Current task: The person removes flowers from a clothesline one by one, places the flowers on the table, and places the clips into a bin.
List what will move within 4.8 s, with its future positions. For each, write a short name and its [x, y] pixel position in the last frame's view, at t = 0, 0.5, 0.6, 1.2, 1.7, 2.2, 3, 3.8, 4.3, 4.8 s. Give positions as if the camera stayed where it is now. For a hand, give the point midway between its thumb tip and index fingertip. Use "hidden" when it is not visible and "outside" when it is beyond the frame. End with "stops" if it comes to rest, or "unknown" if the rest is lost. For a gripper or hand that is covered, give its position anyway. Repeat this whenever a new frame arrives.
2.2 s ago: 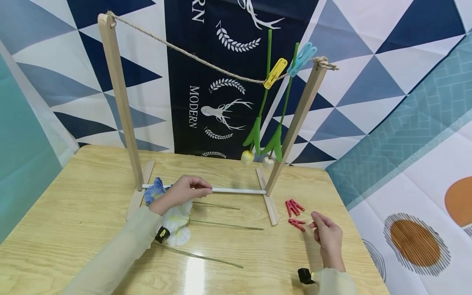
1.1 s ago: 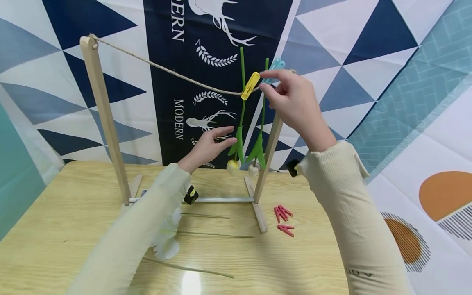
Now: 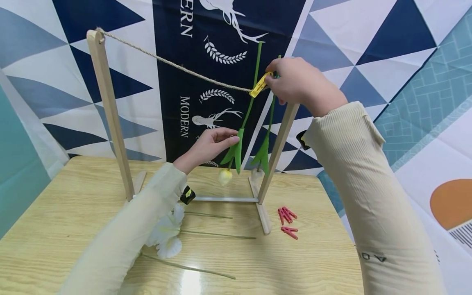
yellow clothespin: [260, 85] [258, 83] [259, 83] [259, 84] [259, 86] [260, 88] [259, 65] [268, 108] [303, 162] [306, 217]
yellow tulip: [243, 126] [250, 124] [251, 123] [239, 125] [236, 126] [236, 126] [212, 140] [201, 199] [199, 227] [200, 232]
left hand: [246, 137] [258, 122] [257, 121] [248, 121] [245, 122] [245, 123] [220, 140] [215, 198] [215, 226] [215, 233]
right hand: [272, 73] [271, 77] [269, 73] [270, 74] [272, 77] [273, 79] [277, 59] [287, 105] [322, 160] [320, 216]

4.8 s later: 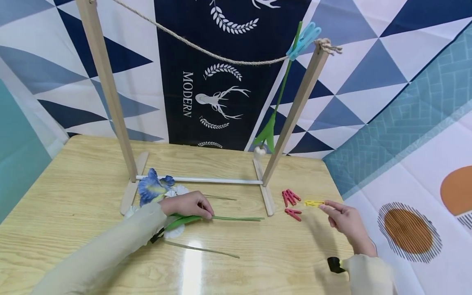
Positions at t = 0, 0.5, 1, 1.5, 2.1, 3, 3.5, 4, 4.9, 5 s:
yellow clothespin: [314, 203] [304, 214] [301, 217] [302, 219] stops
yellow tulip: [206, 217] [204, 230] [200, 231] [202, 233] [200, 230] [200, 231] stops
left hand: [220, 218] [219, 231] [217, 232] [219, 234] [217, 230] [217, 230] [218, 228] [218, 215] [256, 135] [259, 130]
right hand: [329, 203] [318, 213] [314, 218] [314, 221] [312, 211] [306, 197] [306, 190] [312, 172] [345, 62] [344, 48]

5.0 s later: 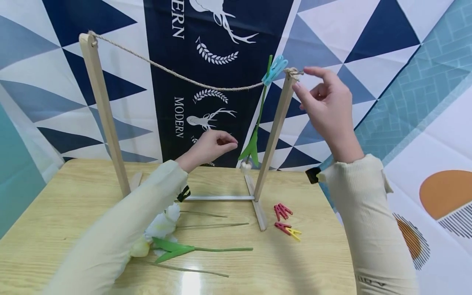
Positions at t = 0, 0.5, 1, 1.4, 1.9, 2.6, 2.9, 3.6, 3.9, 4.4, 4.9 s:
light blue clothespin: [275, 70] [274, 71] [274, 71] [274, 71] [274, 71] [277, 71] [279, 66] [317, 70] [324, 108] [321, 159] [299, 189]
white tulip: [257, 125] [257, 125] [261, 128] [261, 131] [255, 131] [250, 134] [242, 133] [231, 160] [228, 172] [220, 190] [214, 210]
left hand: [244, 146] [258, 126] [267, 130] [268, 133] [262, 133] [257, 136] [249, 134] [239, 160] [235, 174] [228, 191] [224, 210]
right hand: [306, 76] [290, 55] [288, 58] [288, 60] [286, 60] [291, 63] [294, 61] [336, 69] [339, 109] [335, 160] [313, 188]

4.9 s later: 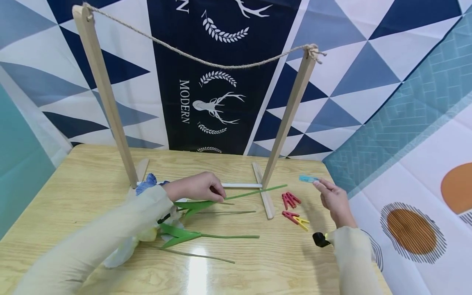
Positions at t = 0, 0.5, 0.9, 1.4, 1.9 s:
light blue clothespin: [309, 179] [307, 195] [307, 202] [308, 206] [307, 208]
white tulip: [221, 200] [215, 218] [212, 224] [208, 219] [205, 225]
left hand: [232, 200] [227, 219] [224, 225] [218, 221] [212, 225]
right hand: [324, 179] [323, 195] [323, 201] [323, 206] [320, 209]

